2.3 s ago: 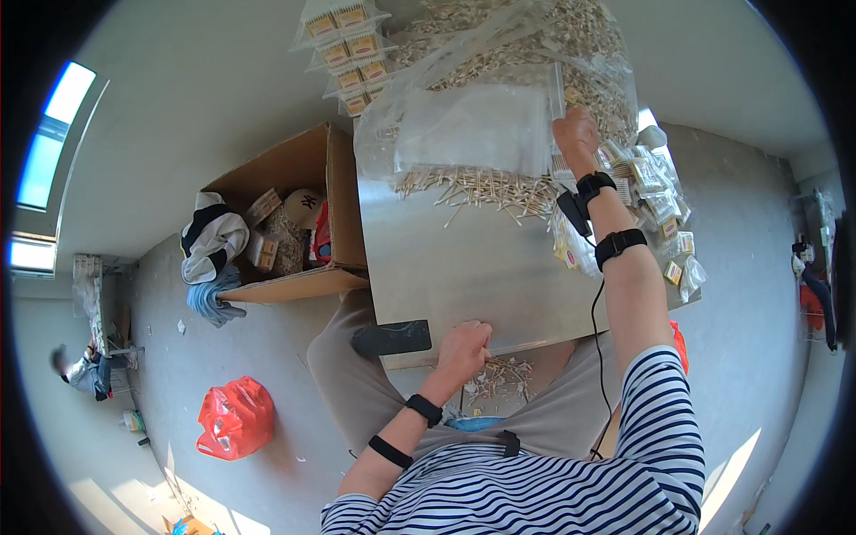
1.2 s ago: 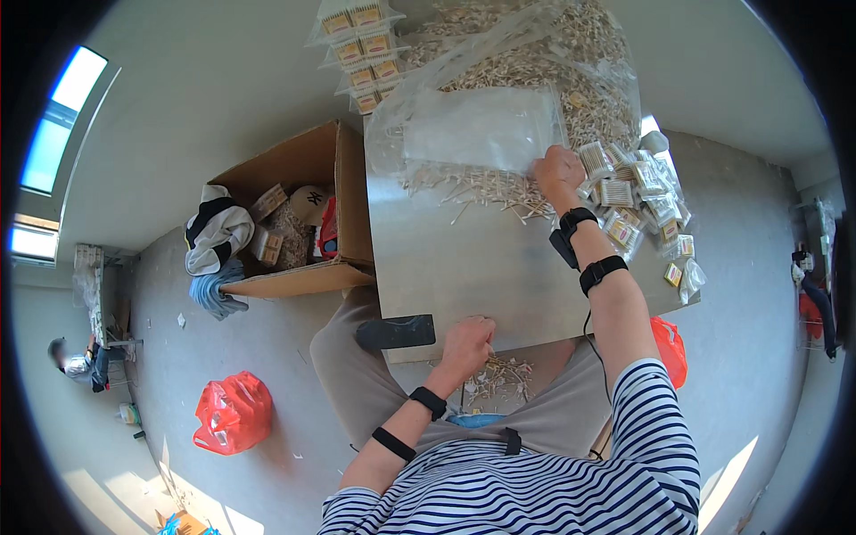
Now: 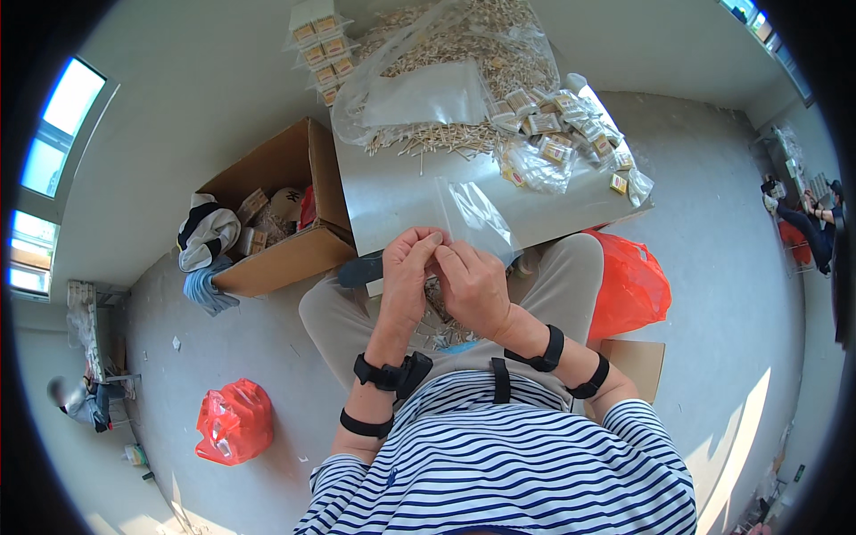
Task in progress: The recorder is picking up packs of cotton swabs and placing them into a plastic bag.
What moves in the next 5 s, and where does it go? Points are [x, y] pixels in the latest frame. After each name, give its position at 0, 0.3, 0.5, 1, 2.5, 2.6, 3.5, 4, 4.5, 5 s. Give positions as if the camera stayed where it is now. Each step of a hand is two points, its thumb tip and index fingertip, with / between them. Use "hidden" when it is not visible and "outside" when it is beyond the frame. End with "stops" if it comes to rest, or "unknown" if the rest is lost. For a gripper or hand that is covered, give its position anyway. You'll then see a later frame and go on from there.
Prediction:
clear plastic zip bag: [475, 225] [446, 240] [449, 252] [466, 251] [451, 243] [450, 242] [455, 237] [446, 245] [464, 238] [472, 240]
left hand: [434, 236]/[440, 236] [424, 252]/[426, 251] [439, 250]/[434, 252] [453, 241]/[453, 242] [451, 247]/[445, 257] [451, 246]/[445, 257] [458, 248]/[454, 254] [391, 238]/[387, 241] [444, 231]/[441, 232] [509, 274]/[513, 262]
right hand: [439, 269]/[440, 256] [438, 286]/[446, 275] [445, 282]/[462, 268] [468, 265]/[472, 258] [465, 254]/[461, 265] [465, 254]/[462, 265] [470, 249]/[474, 252] [518, 227]/[521, 228] [494, 240]/[493, 226] [473, 241]/[470, 217]

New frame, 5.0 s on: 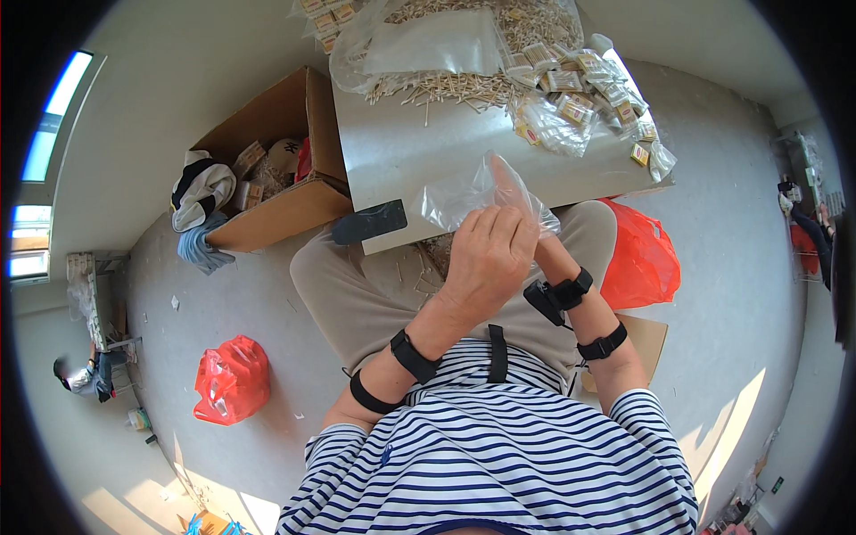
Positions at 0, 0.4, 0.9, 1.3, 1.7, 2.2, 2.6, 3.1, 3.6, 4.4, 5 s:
clear plastic zip bag: [481, 198] [486, 183] [508, 185] [480, 163] [467, 164] [453, 142] [459, 143] [462, 144] [465, 144] [470, 148] [463, 151]
cotton swab pack with yellow label: [574, 110] [574, 110] [574, 110] [574, 110] [574, 110] [574, 110] [575, 109] [601, 155] hidden hidden [607, 159]
left hand: [521, 242]/[527, 228] [542, 253]/[552, 235] [476, 234]/[473, 226] [467, 219]/[450, 210] [435, 180]/[428, 180] [413, 159]/[413, 158] [418, 161]/[418, 160] [422, 161]/[422, 160] [428, 160]/[427, 159] [429, 164]/[428, 162] [424, 168]/[423, 167]
right hand: [483, 199]/[481, 172] [481, 192]/[473, 152] [476, 176]/[485, 136] [447, 173]/[456, 129] [445, 181]/[431, 163] [586, 130]/[592, 114] [583, 128]/[584, 111] [600, 171]/[613, 159] [578, 146]/[587, 129] [563, 80]/[565, 71] [548, 83]/[549, 73]

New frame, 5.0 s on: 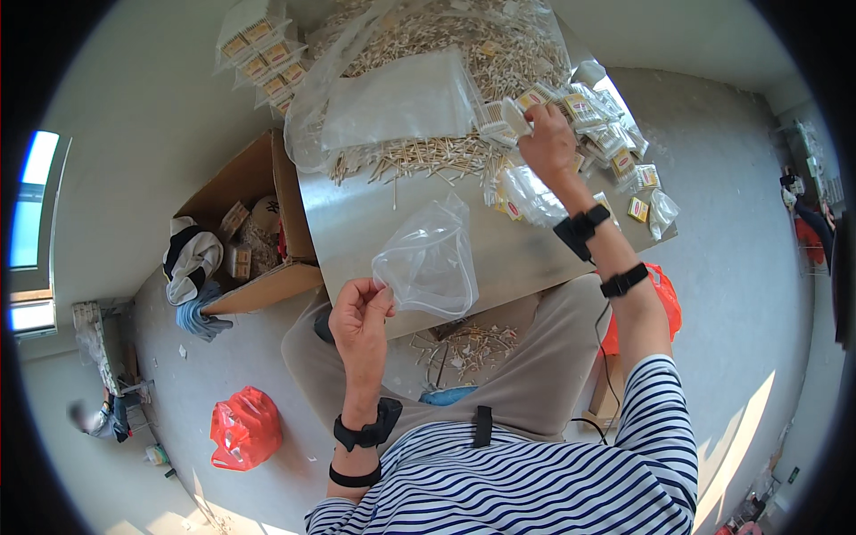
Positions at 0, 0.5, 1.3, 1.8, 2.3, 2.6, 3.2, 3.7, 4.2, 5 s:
cotton swab pack with yellow label: [506, 120] [507, 240] [511, 227] [491, 214] [491, 240] [492, 240] [495, 240] stops
right hand: [532, 137]/[533, 124] [533, 254]/[538, 230] [512, 243]/[523, 218] [481, 235]/[510, 209] [485, 252]/[502, 228] [486, 252]/[499, 228] [512, 247]/[508, 227] [501, 254]/[508, 229] [506, 256]/[517, 232] [502, 258]/[516, 236]

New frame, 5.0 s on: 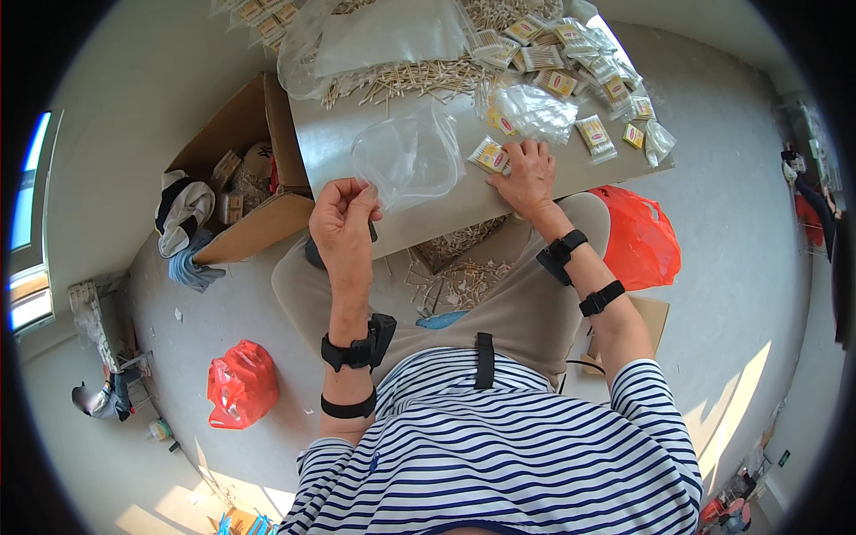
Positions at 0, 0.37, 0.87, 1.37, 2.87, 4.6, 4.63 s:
clear plastic zip bag: [408, 159] [411, 163] [414, 163] [417, 164] [410, 167] [398, 198] [399, 198]
cotton swab pack with yellow label: [491, 156] [491, 153] [493, 149] [494, 150] [504, 159] [423, 167] [418, 170]
right hand: [494, 178]/[507, 155] [492, 177]/[508, 155] [494, 162]/[512, 148] [488, 166]/[510, 149] [509, 165]/[511, 155] [429, 189]/[438, 176] [426, 184]/[437, 173]

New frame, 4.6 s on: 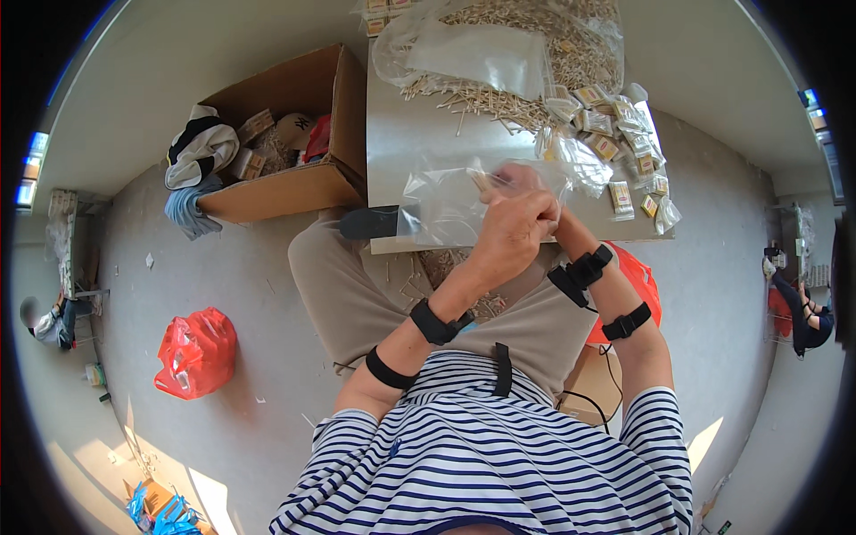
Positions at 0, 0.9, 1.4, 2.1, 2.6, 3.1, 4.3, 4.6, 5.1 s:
clear plastic zip bag: [468, 197] [502, 172] [535, 207] [536, 223] [522, 225] [515, 219] [510, 210] [509, 204] [517, 204]
cotton swab pack with yellow label: [483, 181] [505, 165] [513, 180] [509, 198] [495, 199] [491, 189] hidden hidden [497, 173]
left hand: [543, 218]/[540, 216] [516, 222]/[520, 225] [554, 272]/[555, 271] [473, 228]/[467, 215] [469, 233]/[465, 228] [520, 222]/[523, 222] [507, 213]/[508, 218] [505, 216]/[506, 215] [495, 209]/[497, 212]
right hand: [487, 195]/[496, 188] [497, 172]/[498, 180] [506, 183]/[518, 185] [505, 212]/[509, 199] [503, 206]/[504, 196] [504, 206]/[501, 200] [492, 188]/[492, 182] [490, 183]/[484, 175] [558, 228]/[572, 229]

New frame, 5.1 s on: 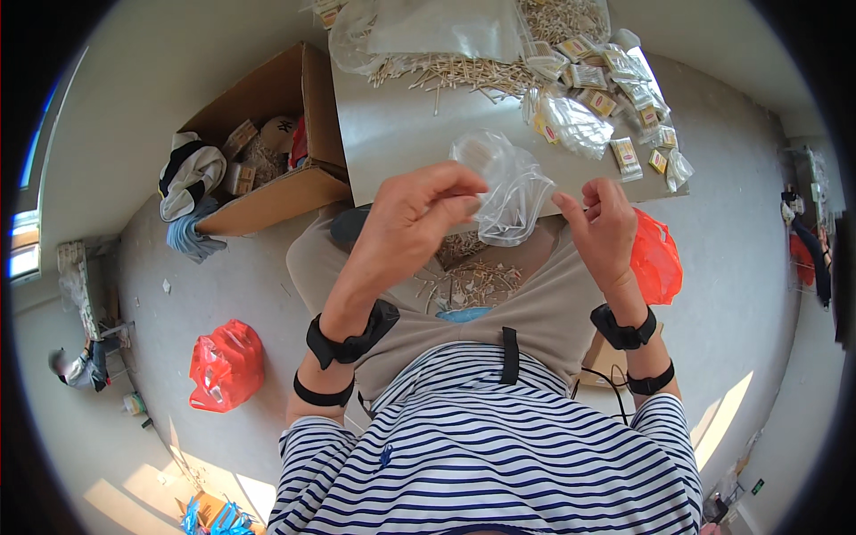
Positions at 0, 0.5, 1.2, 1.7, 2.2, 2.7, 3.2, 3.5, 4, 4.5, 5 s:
clear plastic zip bag: [502, 187] [476, 167] [449, 158] [438, 155] [434, 163] [474, 157] [466, 149] stops
cotton swab pack with yellow label: [626, 158] [626, 158] [626, 158] [626, 158] [626, 158] [619, 153] [613, 161] [583, 199] [570, 217] [571, 232] [553, 240]
left hand: [472, 201]/[477, 203] [475, 184]/[471, 183] [465, 146]/[466, 137] [461, 139]/[453, 137] [449, 143]/[445, 139] [453, 161]/[466, 155] [509, 206]/[509, 185] [550, 183]/[546, 171] [541, 205]/[537, 189] [529, 259]/[539, 185] [532, 247]/[523, 190]
right hand: [554, 205]/[571, 203] [506, 189]/[513, 195] [468, 201]/[486, 192] [469, 195]/[473, 193] [479, 194]/[488, 190] [613, 168]/[627, 161] [603, 182]/[617, 162] [572, 223]/[593, 181] [564, 240]/[581, 197] [564, 263]/[574, 215] [568, 260]/[585, 214]

